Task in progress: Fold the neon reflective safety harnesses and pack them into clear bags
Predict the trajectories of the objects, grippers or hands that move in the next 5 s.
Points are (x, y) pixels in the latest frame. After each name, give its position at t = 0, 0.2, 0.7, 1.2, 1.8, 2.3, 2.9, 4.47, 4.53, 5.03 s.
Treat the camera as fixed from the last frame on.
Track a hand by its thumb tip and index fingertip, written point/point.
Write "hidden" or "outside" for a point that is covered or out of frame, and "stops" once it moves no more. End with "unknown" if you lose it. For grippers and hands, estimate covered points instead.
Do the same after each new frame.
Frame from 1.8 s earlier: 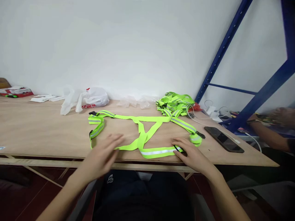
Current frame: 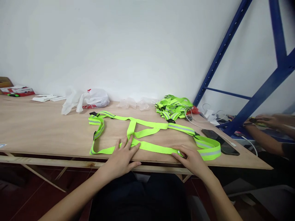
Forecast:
neon green reflective safety harness: (141, 133) (140, 133) (141, 133) (140, 133) (141, 135) (142, 133) (133, 134) (132, 125) (132, 125) (137, 112)
left hand: (141, 162)/(140, 144) (139, 162)/(139, 141) (129, 147)/(133, 132) (114, 150)/(131, 138) (112, 151)/(130, 141) (127, 150)/(138, 141) (140, 158)/(142, 152) (131, 157)/(145, 154) (129, 157)/(141, 158) (84, 100)/(90, 109)
right hand: (173, 152)/(171, 148) (173, 152)/(171, 149) (172, 151)/(171, 147) (173, 151)/(170, 146) (181, 149)/(172, 146) (173, 152)/(166, 149) (133, 131)/(133, 131) (139, 103)/(134, 103) (141, 102)/(136, 102) (173, 79)/(169, 76)

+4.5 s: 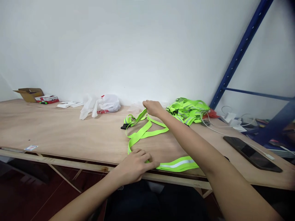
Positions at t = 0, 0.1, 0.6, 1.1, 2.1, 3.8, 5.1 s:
neon green reflective safety harness: (144, 131) (144, 131) (150, 117) (148, 111) (146, 131) (155, 136) (145, 130)
left hand: (144, 166)/(160, 163) (142, 165)/(155, 167) (101, 107)/(106, 116) (102, 95)/(103, 95) (105, 135)/(106, 132) unknown
right hand: (151, 107)/(145, 108) (153, 107)/(148, 106) (187, 82)/(182, 79) (208, 80)/(202, 81) (178, 136)/(185, 139) (201, 141)/(198, 143) (211, 154)/(210, 156)

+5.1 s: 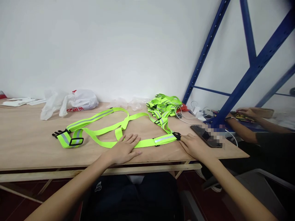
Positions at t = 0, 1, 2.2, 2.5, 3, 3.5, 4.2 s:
right hand: (180, 141)/(180, 143) (175, 140)/(175, 131) (176, 141)/(177, 139) (177, 141)/(177, 138) (177, 141)/(179, 134) (185, 142)/(193, 135) (184, 146)/(181, 143)

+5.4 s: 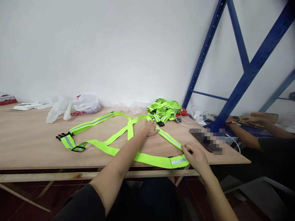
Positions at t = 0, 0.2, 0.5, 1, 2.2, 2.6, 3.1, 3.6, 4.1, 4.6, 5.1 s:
neon green reflective safety harness: (130, 129) (129, 130) (129, 130) (128, 129) (129, 129) (130, 129) (131, 129) (130, 128) (132, 129) (136, 132) (137, 133)
left hand: (160, 129)/(156, 125) (158, 128)/(154, 123) (158, 127)/(152, 123) (159, 123)/(153, 116) (58, 135)/(51, 136) (63, 132)/(53, 138) unknown
right hand: (182, 145)/(190, 154) (182, 146)/(190, 154) (183, 145)/(190, 154) (183, 147)/(183, 146) (189, 147)/(188, 141) (188, 143)/(194, 144) (189, 141)/(194, 141) (189, 140)/(193, 136) (167, 137)/(161, 132) (157, 149)/(155, 142) (155, 151)/(154, 139)

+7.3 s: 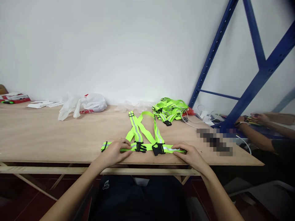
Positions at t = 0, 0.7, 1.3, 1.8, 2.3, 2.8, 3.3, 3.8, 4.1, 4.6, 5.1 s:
right hand: (173, 151)/(172, 149) (173, 149)/(172, 149) (172, 147)/(171, 146) (171, 148)/(170, 146) (173, 146)/(171, 146) (176, 147)/(172, 146) (179, 149)/(171, 147) (179, 150)/(171, 147) (179, 150)/(171, 147) (179, 150)/(171, 147) (176, 148)/(171, 148)

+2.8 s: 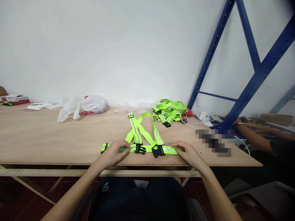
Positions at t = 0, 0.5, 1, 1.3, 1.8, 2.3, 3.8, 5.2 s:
left hand: (129, 150)/(131, 151) (130, 149)/(131, 151) (130, 149)/(131, 151) (130, 149)/(131, 151) (130, 150)/(131, 152) (130, 149)/(131, 151) (139, 146)/(140, 139) (140, 149)/(141, 141)
right hand: (176, 149)/(171, 148) (178, 150)/(171, 148) (178, 151)/(171, 148) (178, 151)/(171, 148) (178, 151)/(171, 148) (175, 149)/(170, 149) (160, 147)/(158, 139) (157, 149)/(156, 142)

